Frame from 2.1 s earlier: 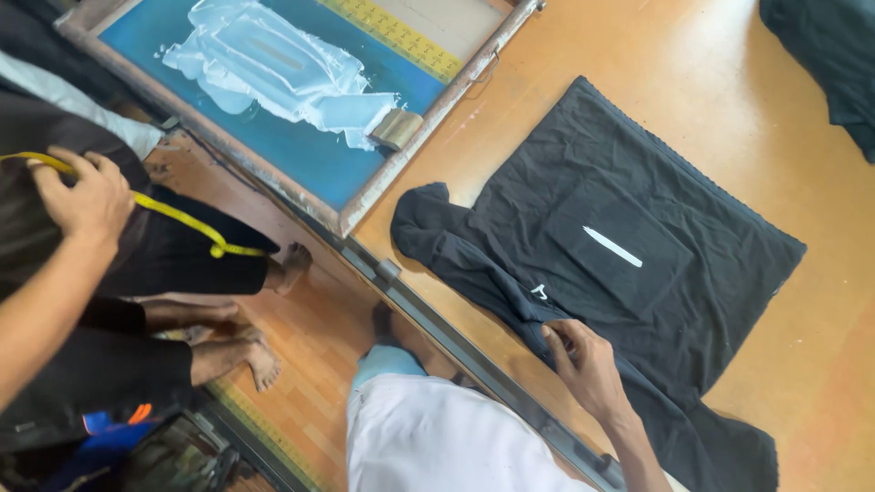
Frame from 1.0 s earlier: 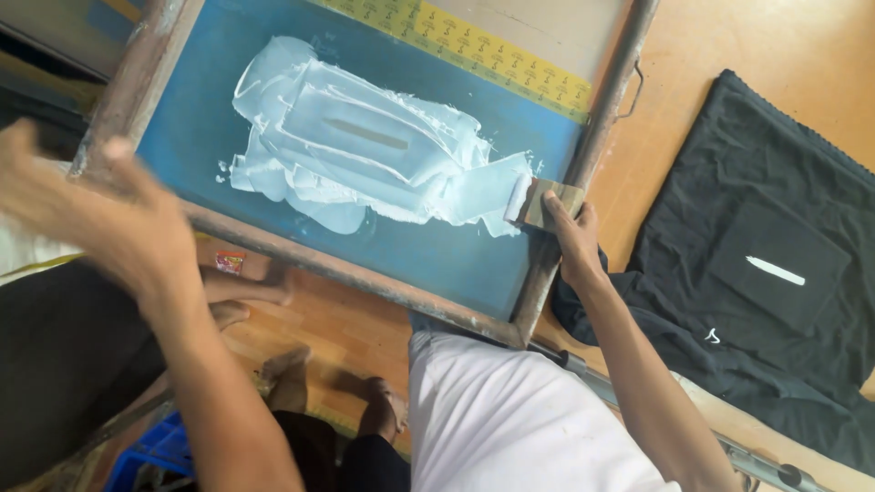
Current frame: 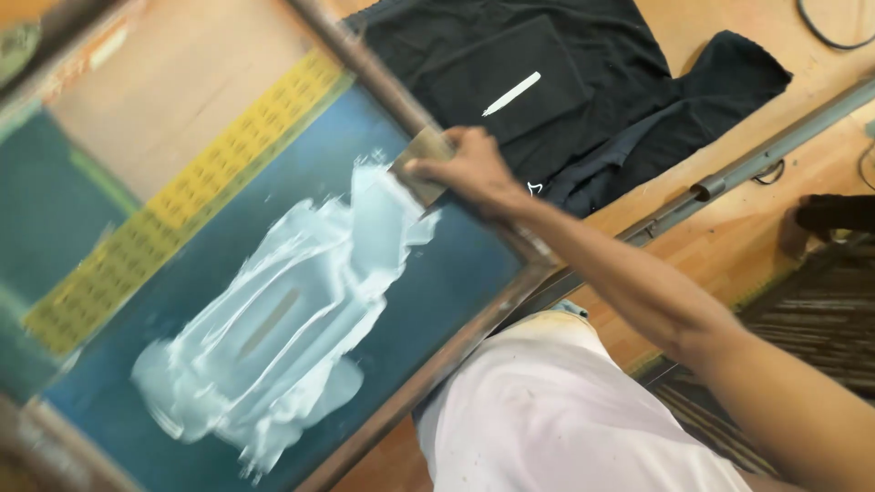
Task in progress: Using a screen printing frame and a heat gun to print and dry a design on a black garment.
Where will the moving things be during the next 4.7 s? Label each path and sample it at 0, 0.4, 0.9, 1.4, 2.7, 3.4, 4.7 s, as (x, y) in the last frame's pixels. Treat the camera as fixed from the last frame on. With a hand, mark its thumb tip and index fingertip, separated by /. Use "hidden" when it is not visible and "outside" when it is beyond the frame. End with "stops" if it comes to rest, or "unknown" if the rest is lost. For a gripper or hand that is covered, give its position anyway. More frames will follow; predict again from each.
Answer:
wooden screen printing frame: (219, 239) (224, 264) (231, 255) (240, 248) (243, 249) (255, 247) (267, 242)
small wooden squeegee: (422, 165) (404, 193) (404, 196) (406, 191) (404, 188) (409, 184) (411, 181)
left hand: outside/(6, 397) outside/(90, 470) outside/(64, 470) outside/(85, 466) outside/(112, 474) outside outside
right hand: (413, 171)/(431, 149) (421, 172)/(428, 156) (428, 161)/(432, 151) stops

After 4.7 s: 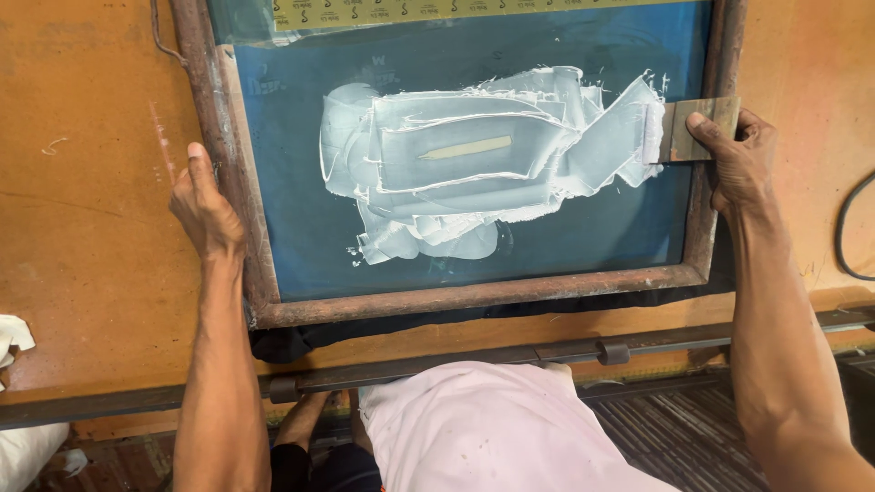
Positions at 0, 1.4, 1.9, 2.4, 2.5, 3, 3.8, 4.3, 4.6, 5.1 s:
wooden screen printing frame: (472, 75) (488, 44) (397, 44) (392, 37) (404, 67) stops
small wooden squeegee: (699, 130) (706, 125) (681, 127) (667, 133) (685, 147) stops
black T-shirt: (465, 318) (465, 318) (465, 318) (465, 318) (465, 318) outside outside outside outside outside
right hand: (691, 120)/(697, 114) (705, 119)/(711, 110) (660, 125)/(668, 112) (663, 138)/(664, 116) (726, 156)/(735, 120) outside outside outside outside outside

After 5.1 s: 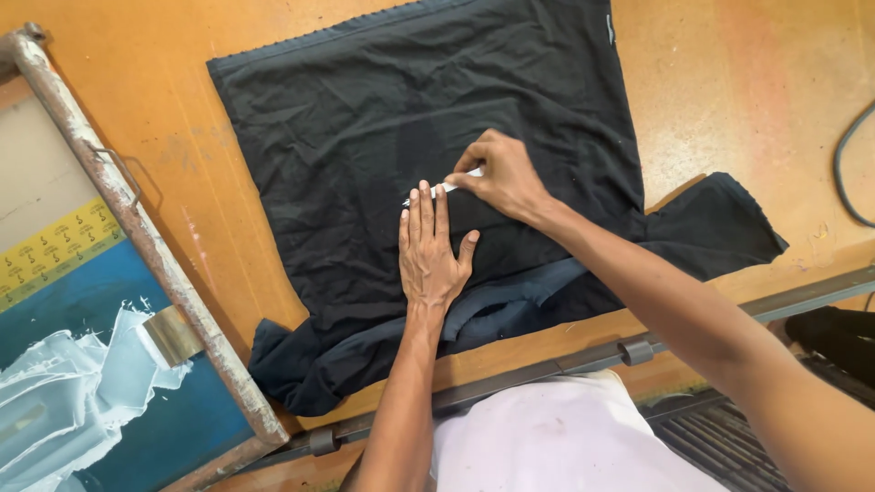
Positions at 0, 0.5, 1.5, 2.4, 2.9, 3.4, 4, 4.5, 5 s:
black T-shirt: (444, 198) (441, 195) (449, 191) (443, 194) (444, 196) (444, 195) (444, 194) (451, 192) (467, 197)
left hand: (477, 230)/(438, 188) (479, 230)/(434, 188) (532, 215)/(478, 169) (427, 170)/(380, 132) (436, 193)/(362, 133) (421, 202)/(361, 136) (411, 240)/(354, 131) (397, 274)/(340, 220) outside
right hand: (451, 181)/(458, 171) (475, 173)/(490, 167) (486, 128)/(506, 132) (475, 155)/(485, 101) (475, 175)/(485, 104) (482, 169)/(482, 110) (505, 215)/(480, 108) (501, 210)/(476, 121) (211, 339)/(229, 294)

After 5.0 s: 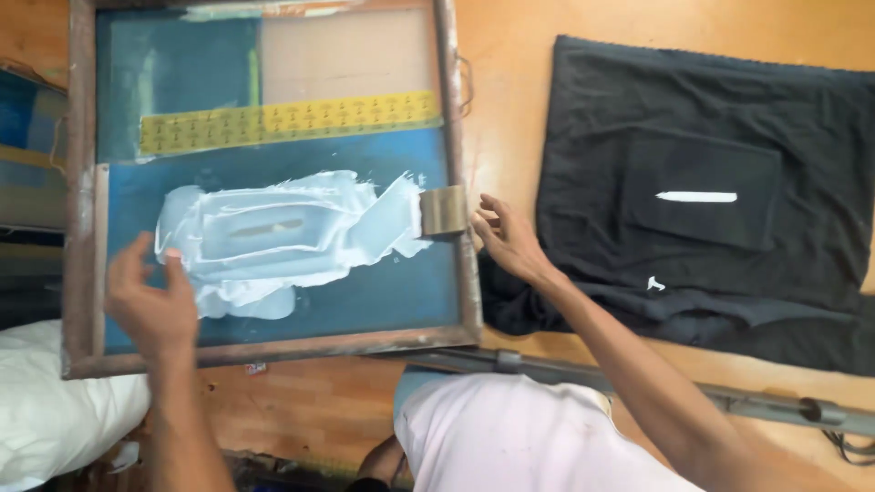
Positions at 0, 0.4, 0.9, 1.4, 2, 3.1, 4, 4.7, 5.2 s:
wooden screen printing frame: (271, 164) (290, 169) (286, 170) (307, 169) (339, 159) (342, 168) (356, 175) stops
left hand: (172, 256)/(150, 240) (68, 231)/(71, 237) (75, 210)/(86, 226) (94, 215)/(99, 226) (99, 210)/(105, 234) (102, 215)/(104, 242) (108, 216)/(108, 240) stops
right hand: (474, 218)/(483, 196) (434, 211)/(477, 184) (424, 211)/(452, 207) (427, 209)/(453, 202) (434, 205)/(449, 198) (439, 209)/(455, 203) stops

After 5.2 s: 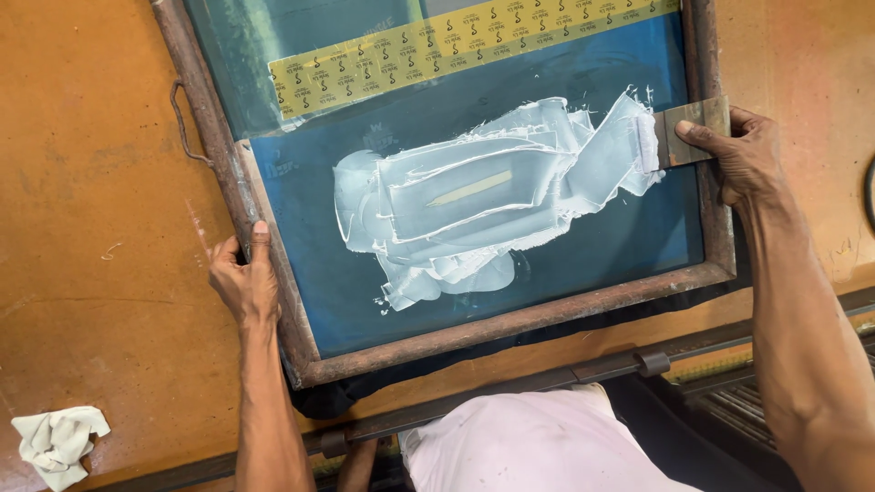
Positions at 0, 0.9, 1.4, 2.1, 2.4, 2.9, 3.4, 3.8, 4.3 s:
wooden screen printing frame: (458, 107) (457, 104) (452, 107) (446, 106) (443, 101) (444, 99) (440, 105) stops
small wooden squeegee: (690, 133) (691, 130) (678, 138) (439, 174) (449, 193) (465, 199) (557, 187) (447, 241) (537, 208)
left hand: (267, 225)/(265, 243) (269, 221)/(261, 229) (271, 229)/(252, 227) (261, 226)/(244, 218) stops
right hand: (681, 130)/(690, 119) (681, 129)/(685, 115) (658, 139)/(715, 123) (468, 174)/(441, 158) (475, 181)/(445, 181) (481, 206)/(449, 211) (576, 190)/(541, 188) (457, 252)/(433, 257) (555, 205)/(521, 212)

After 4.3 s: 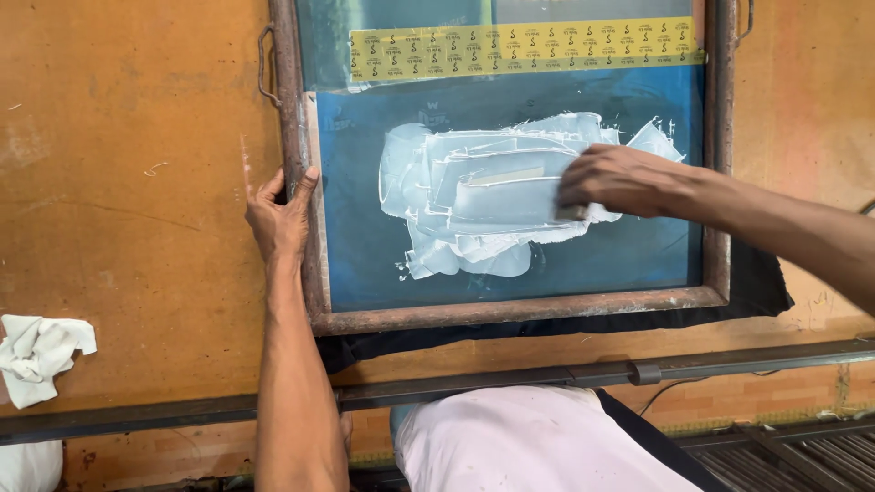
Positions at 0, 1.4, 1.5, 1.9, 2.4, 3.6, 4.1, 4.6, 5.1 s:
small wooden squeegee: (571, 202) (454, 183) (452, 183) (522, 176) (581, 158) (535, 181) (517, 189) (521, 188) (549, 187)
right hand: (588, 202)/(556, 204) (475, 173)/(439, 181) (466, 177)/(434, 183) (533, 183)/(507, 179) (593, 174)/(580, 158) (545, 186)/(521, 182) (528, 187)/(502, 186) (535, 193)/(507, 192) (560, 168)/(532, 190)

